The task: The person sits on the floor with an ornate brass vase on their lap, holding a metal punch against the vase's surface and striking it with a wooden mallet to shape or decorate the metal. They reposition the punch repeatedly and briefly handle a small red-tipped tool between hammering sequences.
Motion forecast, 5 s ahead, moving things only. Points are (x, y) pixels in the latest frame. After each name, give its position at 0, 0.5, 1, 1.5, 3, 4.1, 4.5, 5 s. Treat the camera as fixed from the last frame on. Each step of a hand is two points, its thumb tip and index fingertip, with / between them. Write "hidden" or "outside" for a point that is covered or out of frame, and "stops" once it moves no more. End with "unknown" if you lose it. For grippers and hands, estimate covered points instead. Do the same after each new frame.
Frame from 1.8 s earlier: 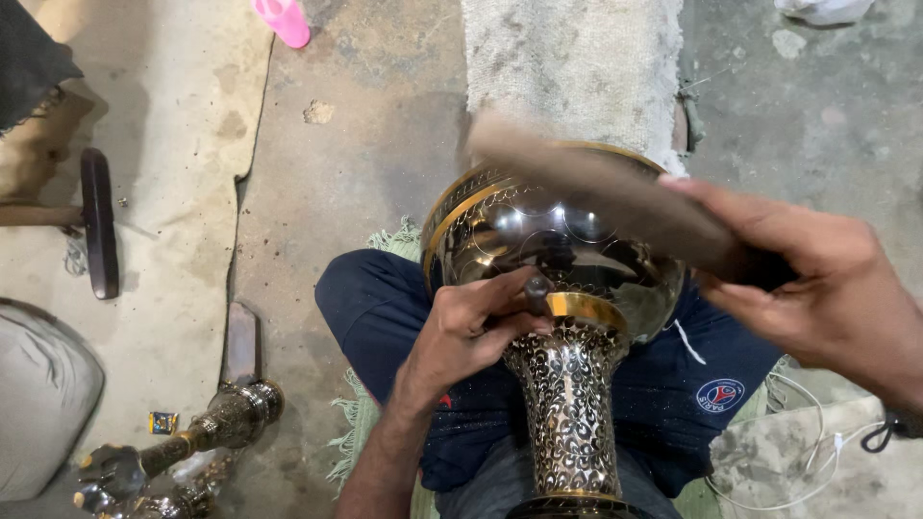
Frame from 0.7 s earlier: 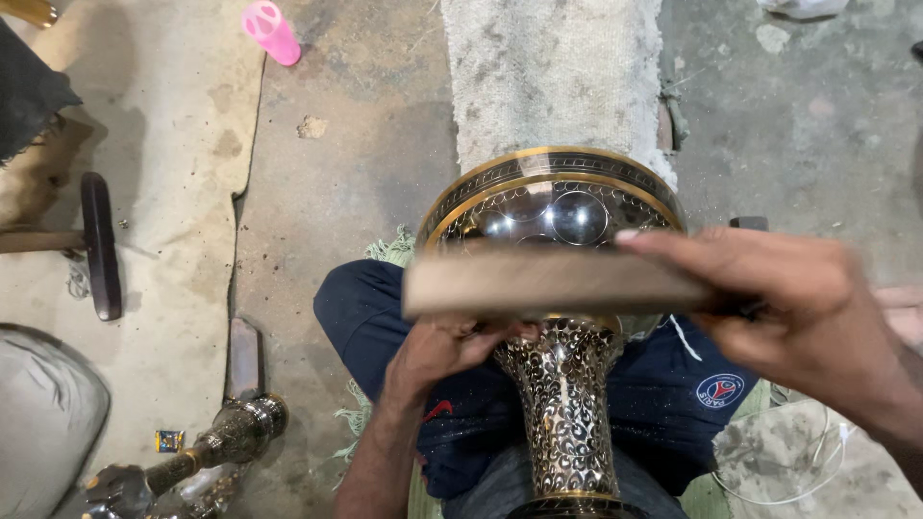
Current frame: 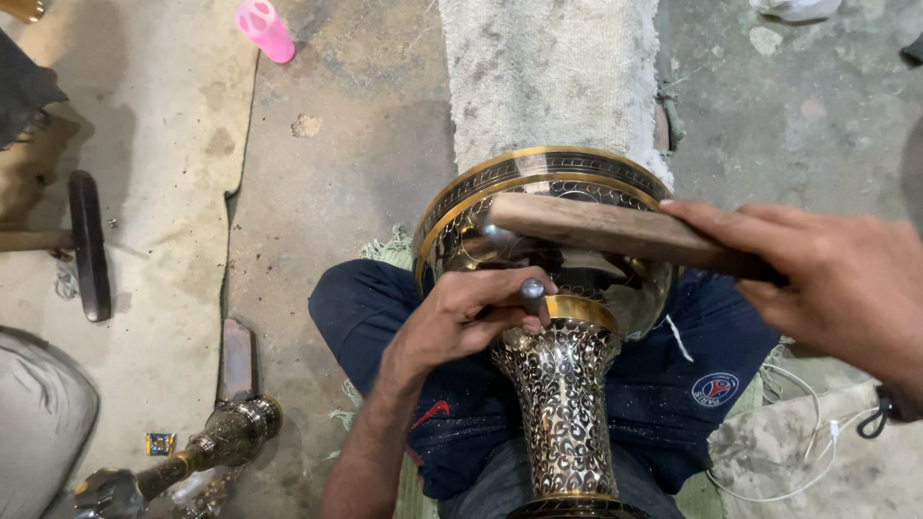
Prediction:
wooden mallet stick: (635, 235) (611, 280) (631, 232) (605, 278) (736, 205) (674, 252) (641, 285) (676, 286)
dark metal punch: (532, 294) (541, 296) (551, 298) (545, 307) (556, 294) (572, 297) (567, 303) (568, 308)
left hand: (530, 322)/(547, 282) (533, 325)/(545, 299) (543, 327)/(554, 274) (539, 323)/(551, 303) (536, 322)/(565, 268) (548, 326)/(572, 272) (543, 327)/(575, 280) (541, 332)/(567, 287)
right hand: (746, 282)/(691, 228) (720, 301)/(672, 247) (706, 301)/(668, 211) (713, 318)/(663, 258) (759, 283)/(785, 200) (709, 344)/(705, 249) (715, 355)/(689, 275) (712, 337)/(718, 257)

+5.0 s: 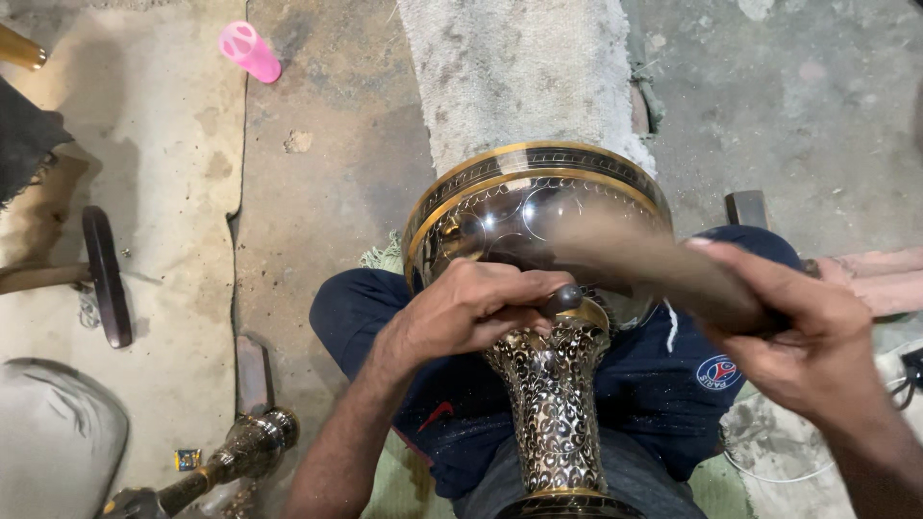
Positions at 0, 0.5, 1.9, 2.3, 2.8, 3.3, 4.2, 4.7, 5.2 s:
wooden mallet stick: (666, 271) (629, 285) (692, 280) (695, 283) (653, 304) (755, 299) (701, 284) (680, 293) (698, 317)
dark metal punch: (562, 301) hidden (591, 297) (594, 300) (592, 302) (591, 305) (599, 298) (619, 319) (614, 314)
left hand: (538, 328)/(560, 280) (546, 321)/(563, 300) (564, 325)/(601, 281) (569, 328)/(609, 284) (556, 332)/(584, 307) (551, 327)/(592, 289) (581, 324)/(618, 291) (585, 339)/(629, 303) (570, 324)/(622, 294)
right hand: (708, 320)/(704, 239) (725, 310)/(689, 273) (733, 357)/(741, 272) (726, 337)/(729, 266) (708, 348)/(694, 296) (744, 341)/(779, 277) (720, 358)/(742, 291) (695, 375)/(718, 309) (702, 384)/(725, 323)

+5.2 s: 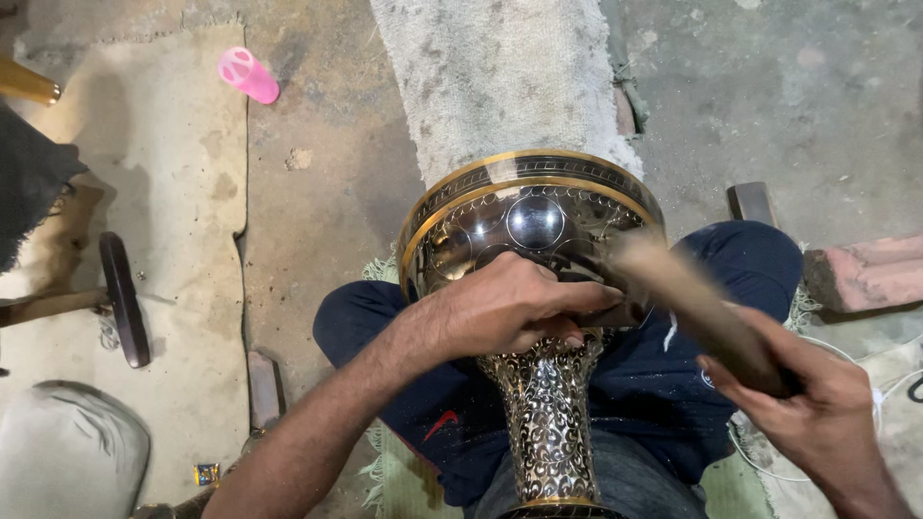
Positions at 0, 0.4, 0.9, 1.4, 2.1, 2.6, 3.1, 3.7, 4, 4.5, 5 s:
wooden mallet stick: (702, 314) (696, 319) (763, 327) (693, 317) (860, 343) (699, 336) (687, 322) (699, 337) (838, 346) (707, 336) (739, 353)
dark metal punch: (611, 316) (609, 321) (604, 322) (605, 313) (606, 314) (602, 319) (633, 333) (620, 324) (626, 326) stops
left hand: (569, 327)/(618, 296) (572, 338)/(626, 303) (573, 344)/(620, 306) (583, 328)/(618, 311) (576, 341)/(624, 299) (562, 327)/(625, 299) (591, 344)/(641, 315) (595, 346)/(640, 313) (588, 344)/(636, 311) stops
right hand: (710, 383)/(729, 319) (709, 382)/(729, 315) (708, 381)/(737, 310) (717, 377)/(733, 316) (744, 371)/(780, 329) (722, 399)/(741, 342) (700, 392)/(716, 333) (702, 396)/(713, 365) (698, 381)/(720, 371) (690, 382)/(706, 362) (691, 388)/(706, 373)

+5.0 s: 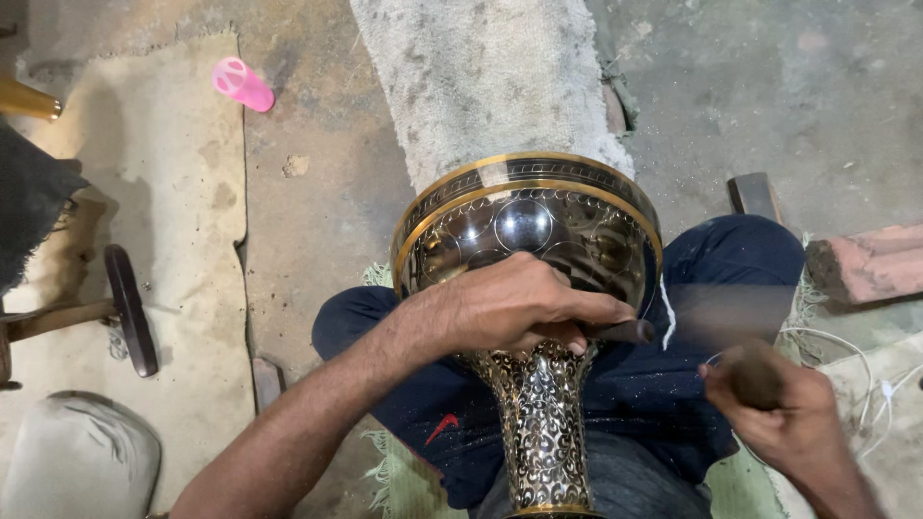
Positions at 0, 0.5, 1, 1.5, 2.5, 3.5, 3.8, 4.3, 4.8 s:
wooden mallet stick: (743, 349) (716, 317) (807, 338) (701, 317) (794, 357) (692, 361) (723, 313) (695, 360) (682, 333)
dark metal punch: (620, 332) (617, 317) (626, 324) (637, 336) (633, 333) (620, 333) (636, 325) (629, 334) (641, 351)
left hand: (584, 348)/(633, 314) (586, 348)/(634, 302) (587, 349)/(629, 312) (593, 354)/(648, 320) (597, 355)/(643, 319) (600, 358)/(642, 324) (601, 351)/(645, 311) (598, 355)/(644, 322) (596, 363)/(652, 341)
right hand: (694, 385)/(710, 369) (722, 374)/(735, 351) (725, 376)/(739, 370) (674, 389)/(684, 373) (688, 388)/(705, 382) (688, 398)/(683, 371) (679, 381)/(694, 373) (685, 401)/(686, 375) (668, 395)/(677, 360)

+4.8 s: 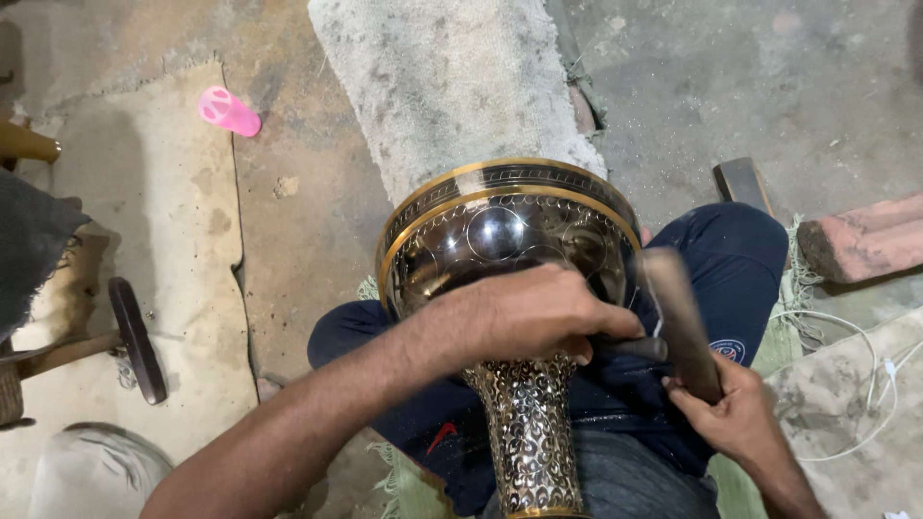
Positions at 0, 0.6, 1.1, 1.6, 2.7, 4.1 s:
wooden mallet stick: (681, 324) (809, 353) (722, 353) (691, 353) (802, 375) (757, 380)
right hand: (671, 387)/(678, 351) (686, 386)/(708, 382) (678, 377)/(690, 372) (669, 385)/(673, 359) (679, 382)/(701, 384) (656, 395)/(672, 392)

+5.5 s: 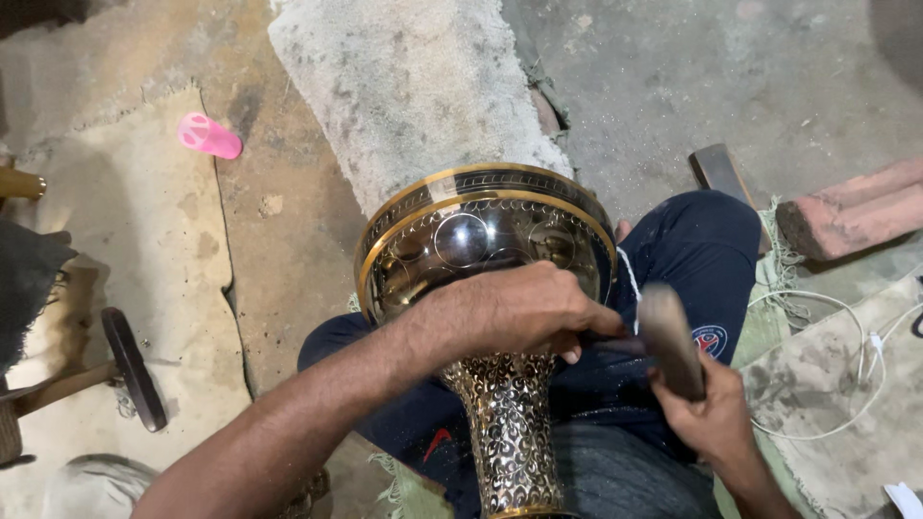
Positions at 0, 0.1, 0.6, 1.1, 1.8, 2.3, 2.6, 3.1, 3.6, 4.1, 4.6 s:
wooden mallet stick: (672, 340) (681, 323) (639, 303) (711, 360) (722, 410) (685, 483) (690, 484) (722, 452) (754, 360) (670, 443) (662, 440)
dark metal punch: (620, 345) (623, 343) (625, 350) (623, 354) (306, 438) (413, 505) (399, 477) (360, 472) (380, 385) (417, 458) (431, 420)
ornate engraved brass vase: (498, 326) (498, 326) (498, 326) (498, 326) (498, 326) (497, 334) (494, 329) (507, 315) (523, 307) (525, 304) (514, 312)
left hand: (579, 359)/(619, 338) (586, 353)/(630, 335) (579, 359)/(624, 341) (583, 361)/(624, 343) (370, 394)/(327, 424) outside/(424, 491) (418, 464)/(408, 452) (411, 459)/(395, 436) (399, 378)/(392, 364) outside/(418, 439) (450, 414)/(425, 376)
right hand: (646, 373)/(653, 359) (645, 359)/(653, 351) (629, 364)/(637, 327) (645, 361)/(657, 358) (774, 493)/(743, 424) outside outside/(698, 505) (783, 484)/(801, 462) (767, 357)/(713, 363) (790, 398)/(755, 409) (783, 475)/(741, 466)

